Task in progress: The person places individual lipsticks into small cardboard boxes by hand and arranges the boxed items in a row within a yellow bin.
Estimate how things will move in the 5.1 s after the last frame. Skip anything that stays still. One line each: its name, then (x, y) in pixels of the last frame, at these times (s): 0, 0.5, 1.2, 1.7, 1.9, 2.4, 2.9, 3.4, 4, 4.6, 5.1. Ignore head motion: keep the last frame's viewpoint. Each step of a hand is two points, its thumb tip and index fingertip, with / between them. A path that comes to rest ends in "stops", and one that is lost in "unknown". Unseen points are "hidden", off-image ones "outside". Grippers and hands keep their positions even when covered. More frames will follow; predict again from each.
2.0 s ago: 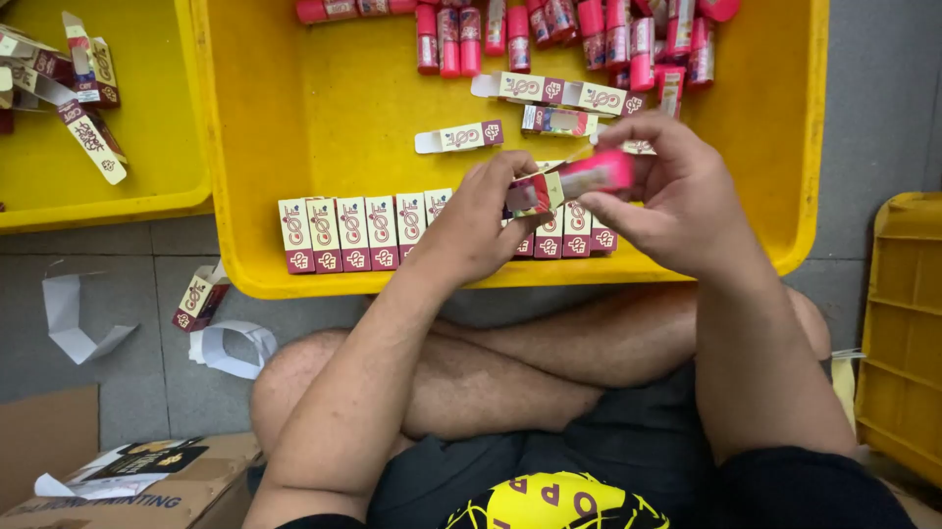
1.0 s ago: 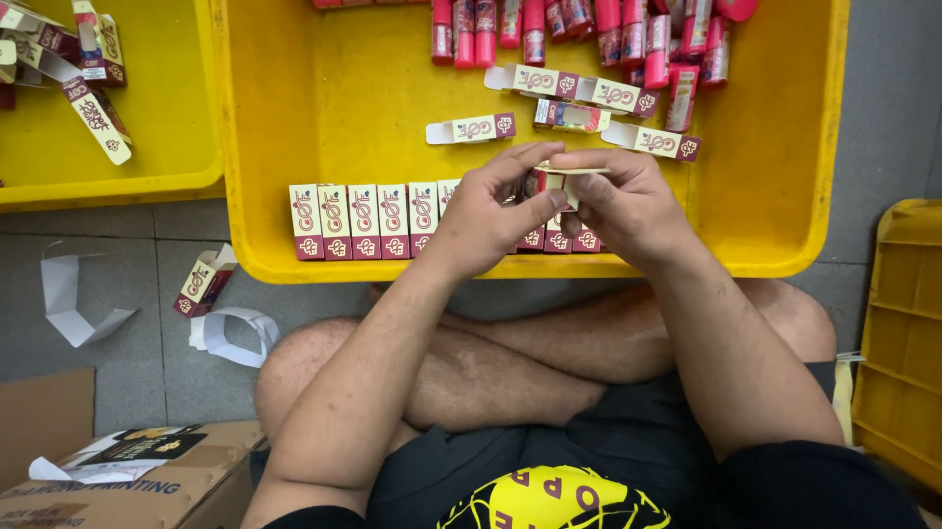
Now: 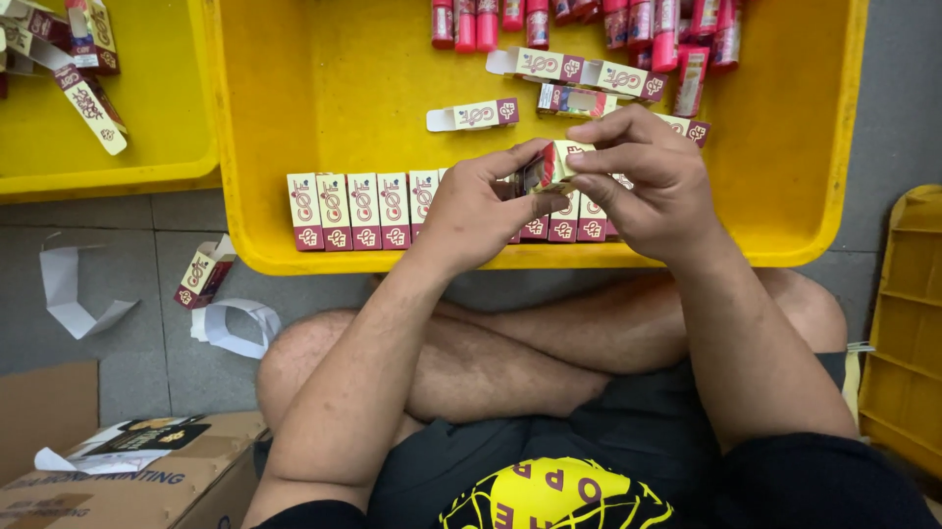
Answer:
cream and maroon lipstick box: (551, 168) (530, 184) (552, 213) stops
cream and maroon lipstick box: (478, 115) (478, 115) (478, 115) (396, 74) (380, 68) (395, 57) (416, 71) (390, 68) (430, 75) (512, 144) (511, 148)
cream and maroon lipstick box: (545, 65) (545, 65) (545, 65) (545, 65) (545, 65) (494, 55) (455, 63) (425, 59) (466, 65) (558, 132) (558, 132)
pink lipstick tube: (539, 21) (539, 21) (539, 21) (539, 21) (539, 21) (539, 21) (539, 21) (532, 16) (614, 4) (644, 80) (576, 123)
left hand: (564, 205)/(541, 146) (477, 166)/(445, 102) (432, 206)/(432, 141) (420, 97)/(385, 82) (398, 72)/(375, 67) (412, 81)/(408, 64) (432, 94)/(420, 53) (421, 84)/(405, 73) (460, 111)/(443, 79) (526, 180)/(520, 129) (532, 181)/(510, 110)
right hand: (572, 178)/(570, 165) (536, 167)/(532, 134) (498, 109)/(513, 106) (430, 126)/(423, 92) (495, 69)/(487, 23) (494, 66)/(496, 40) (450, 81)/(443, 49) (525, 48)/(546, 19) (595, 63)/outside (612, 133)/(683, 19) (581, 144)/(613, 50)

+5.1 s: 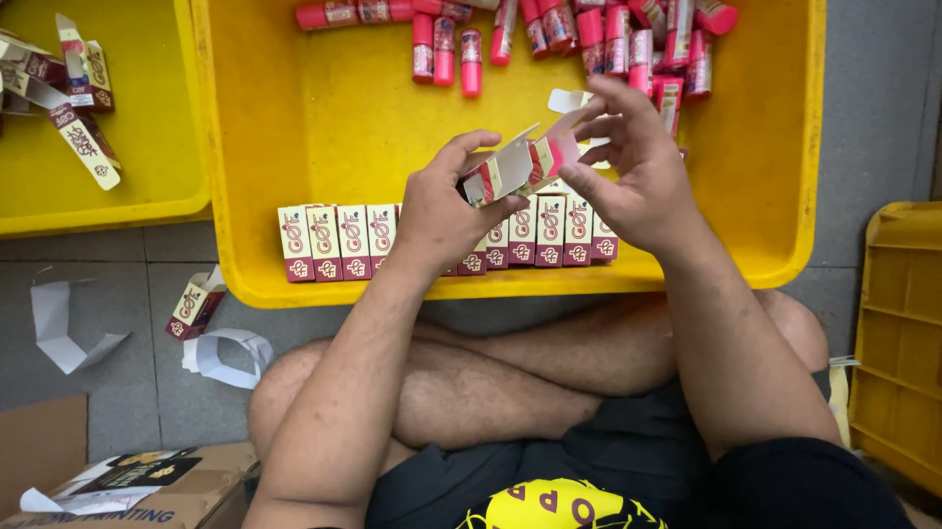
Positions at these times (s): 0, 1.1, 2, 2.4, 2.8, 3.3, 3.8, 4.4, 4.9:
cream and maroon lipstick box: (497, 176) (481, 182) (474, 181) (439, 159) (424, 142) (414, 136) (527, 182) (560, 197) (549, 214)
cream and maroon lipstick box: (542, 162) (531, 187) (528, 176) (528, 210) (523, 232) (523, 232) (523, 232) hidden hidden
pink lipstick tube: (640, 59) (640, 59) (640, 59) (640, 59) (640, 59) (644, 63) (622, 138) (558, 185) hidden
left hand: (518, 210)/(494, 142) (528, 202)/(519, 181) (523, 213)/(508, 181) (477, 179)/(465, 154) (461, 156)/(444, 127) (442, 148)/(419, 111) (524, 215)/(527, 156) (544, 227)/(543, 158) (557, 222)/(555, 171)
right hand: (564, 175)/(590, 87) (538, 195)/(545, 126) (530, 197)/(522, 177) (542, 196)/(537, 164) (506, 223)/(522, 216) (648, 98)/(669, 69) (643, 170)/(671, 108) (609, 161)/(585, 127) (552, 195)/(531, 174)

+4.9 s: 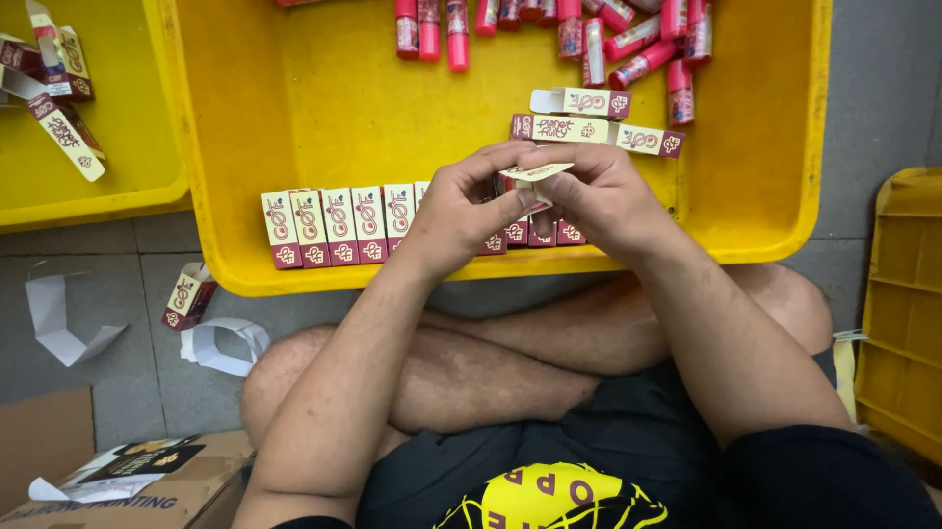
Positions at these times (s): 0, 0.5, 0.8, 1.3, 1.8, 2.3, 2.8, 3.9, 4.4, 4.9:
cream and maroon lipstick box: (527, 188) (554, 177) (564, 157) (580, 197) (577, 199) (522, 229) (561, 253) stops
cream and maroon lipstick box: (587, 103) (587, 103) (587, 103) (587, 103) (587, 103) (587, 103) (587, 103) (456, 133) (464, 117) (510, 135)
pink lipstick tube: (593, 53) (593, 53) (593, 53) (593, 53) (593, 53) (593, 53) (593, 53) hidden (581, 63) (627, 97)
left hand: (551, 204)/(548, 153) (533, 204)/(521, 151) (537, 207)/(513, 153) (535, 210)/(517, 160) (524, 195)/(501, 131) (494, 227)/(490, 162) (489, 227)/(488, 160) (479, 154)/(452, 135) (482, 159)/(450, 115) (523, 174)/(493, 116)
right hand: (546, 178)/(524, 158) (541, 210)/(526, 156) (535, 190)/(539, 170) (545, 189)/(542, 179) (570, 149)/(571, 98) (530, 180)/(534, 176) (541, 156)/(542, 145) (558, 84)/(578, 34) (583, 72)/(602, 55) (645, 126)/(681, 77)

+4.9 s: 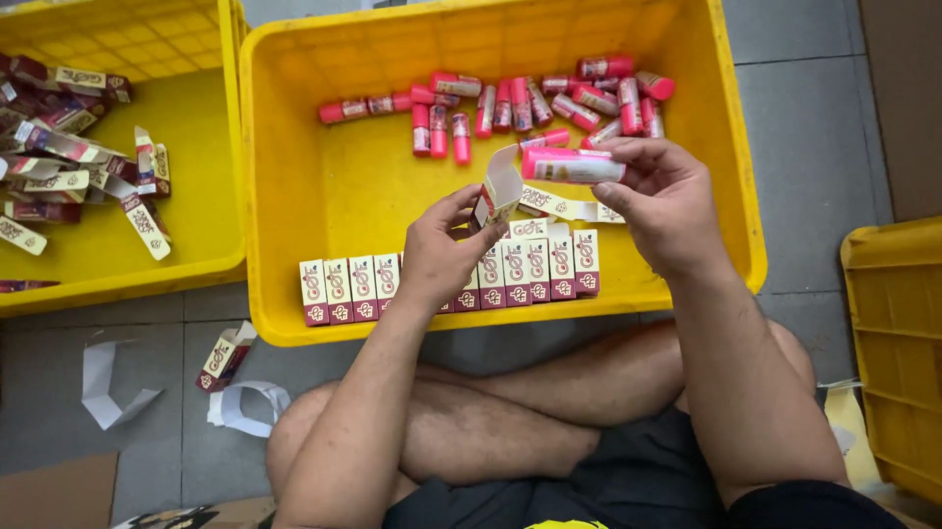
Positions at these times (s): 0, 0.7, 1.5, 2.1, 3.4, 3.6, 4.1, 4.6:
cream and maroon lipstick box: (495, 203) (494, 205) (521, 218) (520, 220) (511, 227) (511, 228) (508, 224) (538, 209)
pink lipstick tube: (574, 166) (565, 175) (586, 180) (527, 218) hidden hidden hidden hidden
left hand: (506, 232)/(481, 189) (506, 230)/(481, 190) (533, 247)/(507, 204) (528, 250)/(503, 208) (527, 250)/(498, 216) (531, 248)/(501, 219) (529, 246)/(498, 215) (516, 242)/(481, 194)
right hand: (596, 188)/(616, 152) (580, 193)/(556, 158) (583, 182)/(612, 131) (562, 181)/(548, 164) (518, 251)/(505, 217) (511, 242)/(504, 223) (509, 241)/(498, 222) (551, 205)/(550, 171)

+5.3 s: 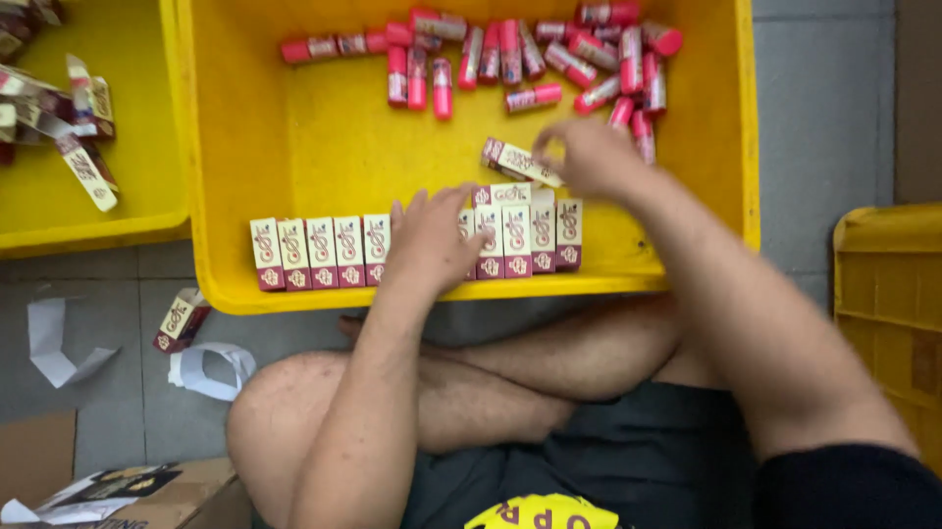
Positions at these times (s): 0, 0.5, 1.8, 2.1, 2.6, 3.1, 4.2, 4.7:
cream and maroon lipstick box: (521, 162) (503, 135) (406, 120) (407, 117) (418, 126) (491, 191) (517, 210) (512, 214)
cream and maroon lipstick box: (509, 194) (514, 172) (529, 142) stops
pink lipstick tube: (620, 115) (620, 115) (620, 115) (610, 114) (595, 112) (614, 142) hidden hidden
left hand: (483, 238)/(470, 187) (474, 212)/(450, 138) (424, 148)/(394, 123) (426, 159)/(400, 128) (434, 166)/(403, 128) (496, 224)/(487, 176) (519, 234)/(513, 181) (513, 229)/(508, 189)
right hand: (545, 164)/(542, 153) (541, 160)/(524, 125) (562, 201)/(570, 181) (597, 162)/(604, 139) (597, 146)/(612, 104) (590, 182)/(599, 112) (538, 199)/(522, 180) (528, 204)/(518, 196)

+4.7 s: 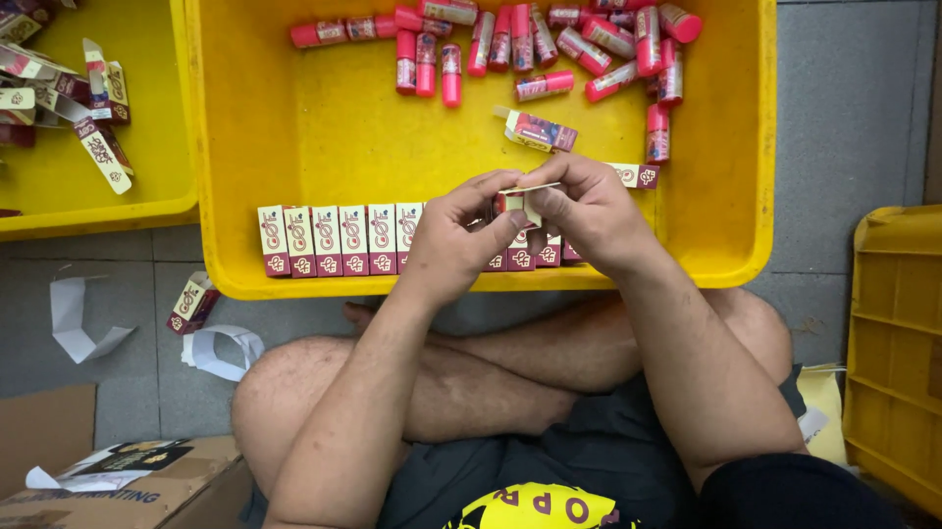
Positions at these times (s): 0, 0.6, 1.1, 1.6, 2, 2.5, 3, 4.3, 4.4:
cream and maroon lipstick box: (520, 206) (514, 200) (505, 194) (555, 222) (548, 245) stops
cream and maroon lipstick box: (540, 132) (540, 132) (540, 132) (540, 132) (539, 136) (491, 134) (484, 154) (508, 204) (512, 208)
pink lipstick tube: (658, 134) (658, 134) (658, 134) (658, 134) (658, 134) (658, 134) hidden (584, 177) (568, 190)
left hand: (520, 221)/(516, 179) (530, 237)/(507, 189) (523, 229)/(498, 177) (486, 205)/(464, 162) (481, 200)/(465, 163) (488, 180)/(440, 131) (501, 195)/(479, 143) (515, 230)/(515, 176) (517, 237)/(520, 182)
right hand: (535, 195)/(526, 186) (514, 218)/(515, 186) (512, 224)/(501, 196) (567, 198)/(570, 193) (567, 157)/(574, 133) (528, 164)/(510, 136) (640, 139)/(652, 114) (603, 201)/(603, 149) (582, 216)/(572, 154)

